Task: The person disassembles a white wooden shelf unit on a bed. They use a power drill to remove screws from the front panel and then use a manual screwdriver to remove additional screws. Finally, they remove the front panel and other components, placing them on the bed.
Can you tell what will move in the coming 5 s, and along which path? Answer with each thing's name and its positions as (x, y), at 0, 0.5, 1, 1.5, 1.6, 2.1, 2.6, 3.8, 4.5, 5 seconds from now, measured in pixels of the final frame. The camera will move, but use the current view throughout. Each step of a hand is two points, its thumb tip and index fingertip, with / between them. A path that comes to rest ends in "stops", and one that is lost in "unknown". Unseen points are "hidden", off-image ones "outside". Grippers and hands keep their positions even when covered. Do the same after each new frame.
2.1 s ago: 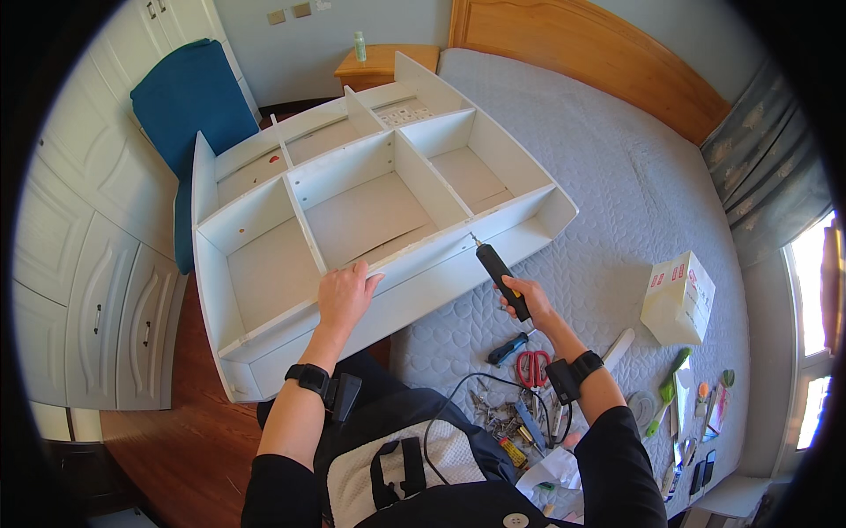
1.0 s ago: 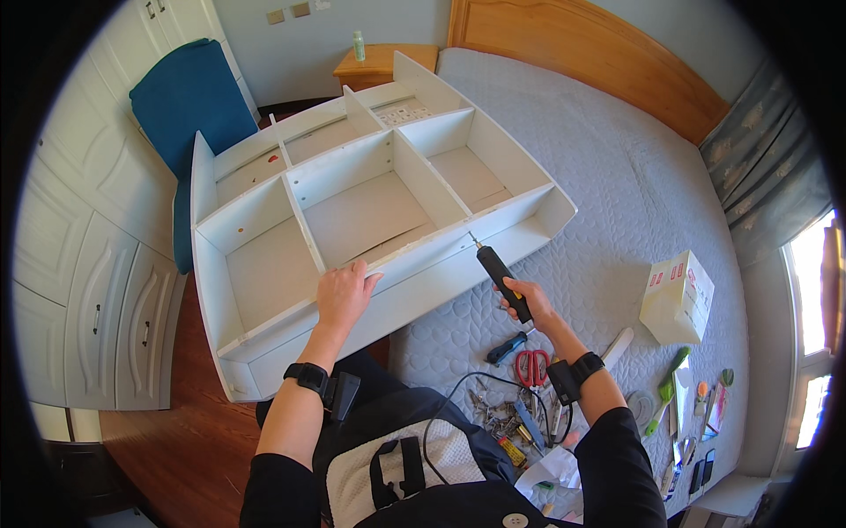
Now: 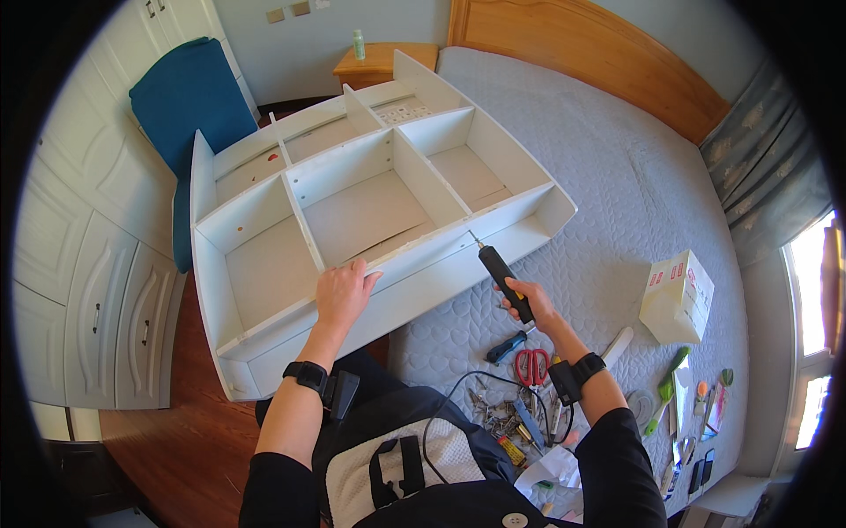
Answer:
black electric screwdriver: (505, 282) (518, 303) (496, 247) (506, 288) (488, 296) (484, 284) stops
right hand: (509, 279)/(499, 290) (512, 307)/(508, 317) (477, 233)/(476, 239) (491, 297)/(501, 305) (482, 297)/(488, 310) (479, 285)/(481, 298) (477, 287)/(479, 299) (500, 289)/(494, 296) (494, 285)/(487, 296) (492, 280)/(478, 299)

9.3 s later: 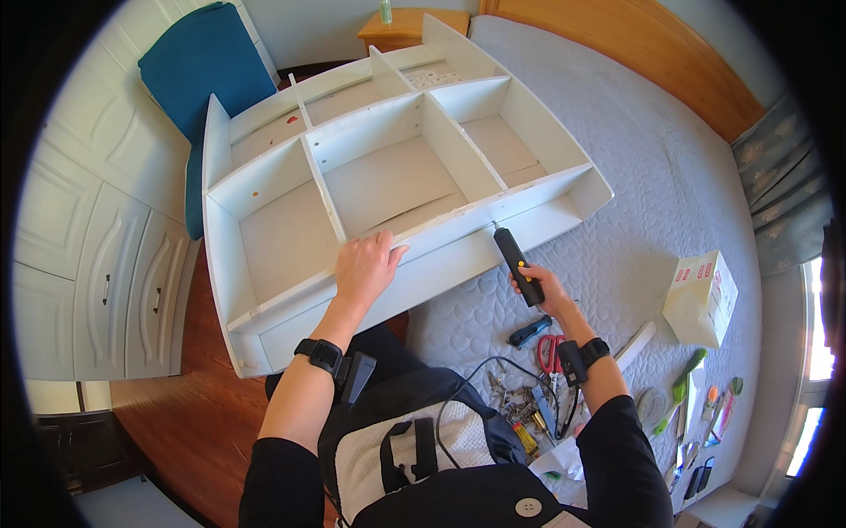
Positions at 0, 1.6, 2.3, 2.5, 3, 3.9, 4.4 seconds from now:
black electric screwdriver: (518, 264) (512, 268) (516, 265) (495, 270) (295, 354) (302, 380) (239, 398)
white wooden shelf unit: (390, 170) (390, 170) (390, 170) (390, 170) (390, 170) (382, 179) (342, 219)
left hand: (405, 248)/(382, 252) (405, 249)/(382, 253) (409, 250)/(385, 249) (416, 255)/(395, 237) (319, 352)/(316, 351) (290, 359)/(296, 359) (226, 380)/(231, 380)
right hand: (522, 265)/(512, 270) (526, 259)/(499, 265) (519, 270)/(520, 286) (498, 285)/(492, 298) (491, 267)/(493, 255) (541, 240)/(534, 242) (472, 341)/(459, 344)

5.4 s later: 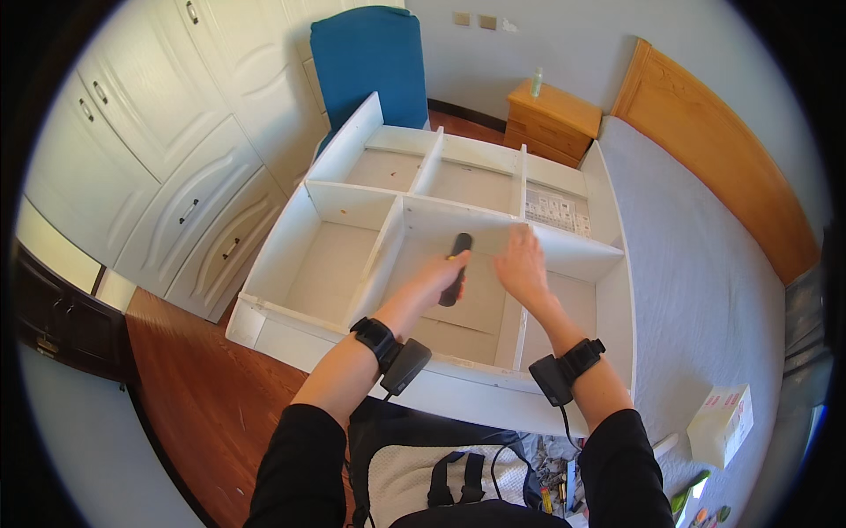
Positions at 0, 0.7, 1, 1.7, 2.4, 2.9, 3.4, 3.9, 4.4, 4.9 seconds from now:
black electric screwdriver: (456, 268) (493, 278) (491, 279) (489, 269) (486, 273) (481, 271) (486, 272) (500, 278) stops
left hand: (468, 252)/(464, 269) (509, 272)/(503, 276) (504, 273)/(496, 278) (498, 272)/(486, 270) (497, 270)/(488, 270) (493, 263)/(487, 271) (498, 266)/(494, 274) (500, 263)/(510, 277) (503, 271)/(507, 278) (508, 268)/(505, 280)
right hand: (499, 253)/(519, 227) (506, 280)/(524, 264) stops

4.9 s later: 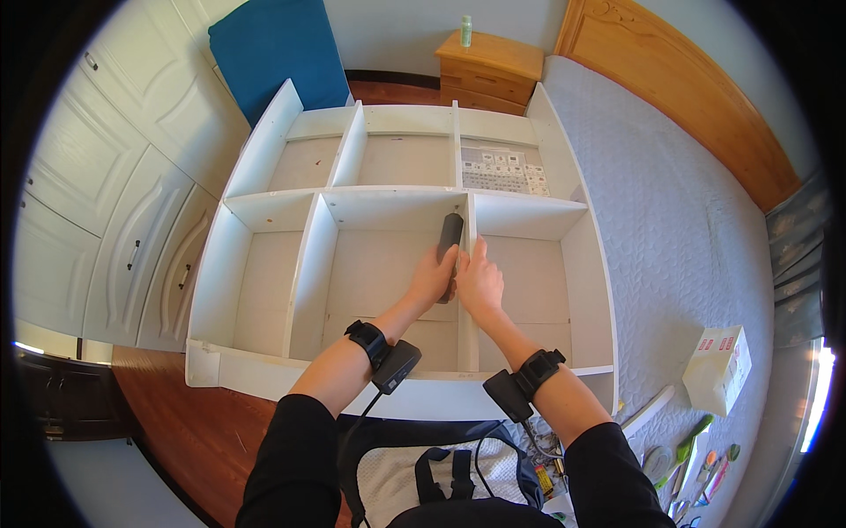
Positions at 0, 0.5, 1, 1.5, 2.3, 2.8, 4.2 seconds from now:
left hand: (456, 246)/(456, 258) (456, 246)/(459, 257) (444, 232)/(461, 254) (449, 240)/(461, 256) (448, 237)/(456, 258) (452, 239)/(459, 257) (463, 251)/(455, 251)

